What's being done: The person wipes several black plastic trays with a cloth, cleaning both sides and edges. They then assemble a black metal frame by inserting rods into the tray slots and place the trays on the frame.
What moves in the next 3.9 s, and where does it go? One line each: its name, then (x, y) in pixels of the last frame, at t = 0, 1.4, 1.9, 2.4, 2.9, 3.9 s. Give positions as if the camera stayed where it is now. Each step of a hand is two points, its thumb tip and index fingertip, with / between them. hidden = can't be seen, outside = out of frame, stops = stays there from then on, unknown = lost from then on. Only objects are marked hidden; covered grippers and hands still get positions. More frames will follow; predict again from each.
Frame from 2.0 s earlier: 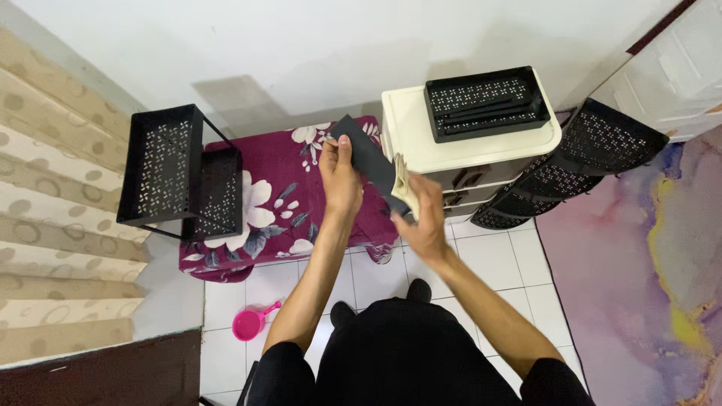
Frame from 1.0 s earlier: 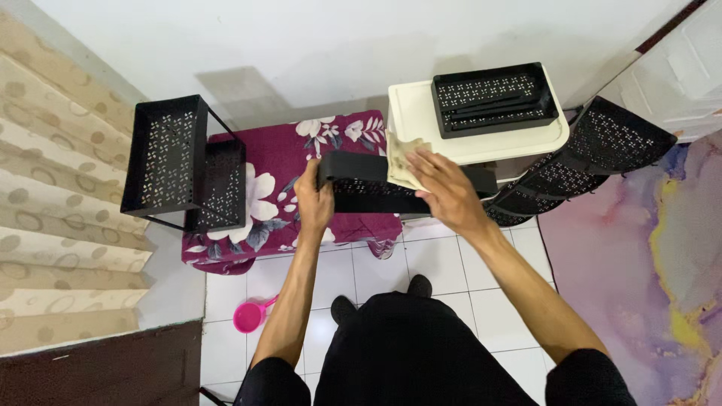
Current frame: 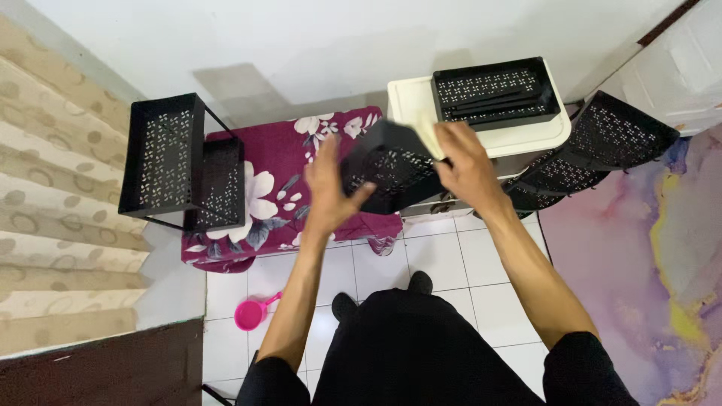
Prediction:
black perforated plastic tray: (389, 168) (387, 153) (378, 171) (366, 173) (343, 156) (326, 174)
pale yellow cloth: (429, 134) (482, 142) (421, 139) (424, 130) stops
left hand: (363, 181)/(324, 141) (319, 157)/(314, 151) (323, 181)/(318, 174) (311, 191)/(299, 184) (290, 189)/(279, 186) (300, 212)/(292, 212)
right hand: (431, 161)/(428, 126) (486, 149)/(497, 131) (431, 133)/(429, 117) (431, 135)/(436, 116) (400, 196)/(412, 178) (374, 191)/(380, 176)

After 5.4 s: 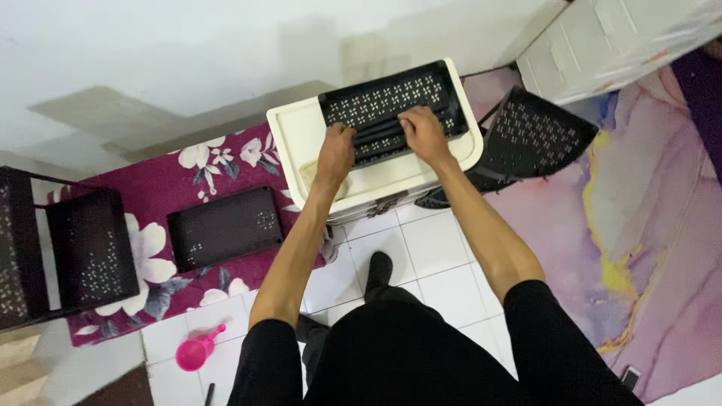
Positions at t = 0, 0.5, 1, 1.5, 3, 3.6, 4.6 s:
pale yellow cloth: (315, 177) (315, 177) (315, 177) (336, 177) (202, 255) (242, 278) (229, 273)
black rod: (378, 127) (375, 130) (367, 119) (377, 164) (236, 225) (287, 247) (305, 260)
left hand: (348, 142)/(354, 132) (346, 138)/(350, 131) (328, 139)/(320, 121) (328, 171)/(319, 160) (245, 231)/(254, 217) (283, 263)/(285, 231) (270, 223)/(269, 207)
right hand: (404, 122)/(401, 117) (399, 123)/(395, 115) (391, 132)/(390, 118) (383, 187)/(383, 177) (274, 268)/(268, 240) (303, 256)/(296, 260) (322, 245)/(294, 260)

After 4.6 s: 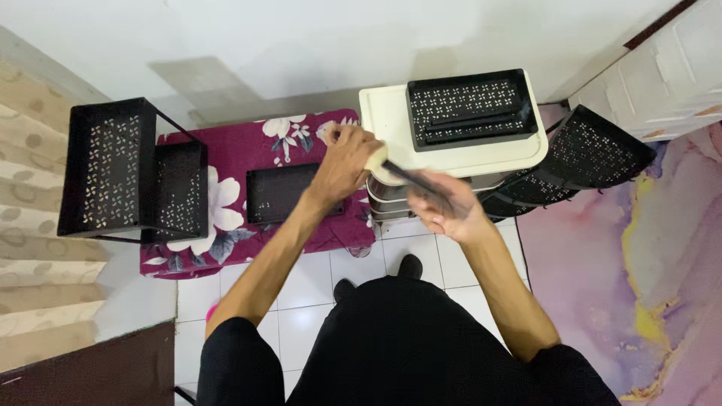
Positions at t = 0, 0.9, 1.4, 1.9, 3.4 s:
pale yellow cloth: (375, 156) (429, 153) (421, 111) (427, 114) (427, 114)
black rod: (412, 179) (408, 166) (474, 160) (460, 113) (461, 119)
left hand: (375, 157)/(380, 140) (404, 170)/(420, 151) (394, 125)/(397, 122) (383, 148)/(378, 133) (428, 145)/(417, 124)
right hand: (430, 167)/(401, 179) (415, 173)/(405, 185) (477, 164)/(470, 163) (476, 118)/(473, 109) (469, 122)/(471, 111)

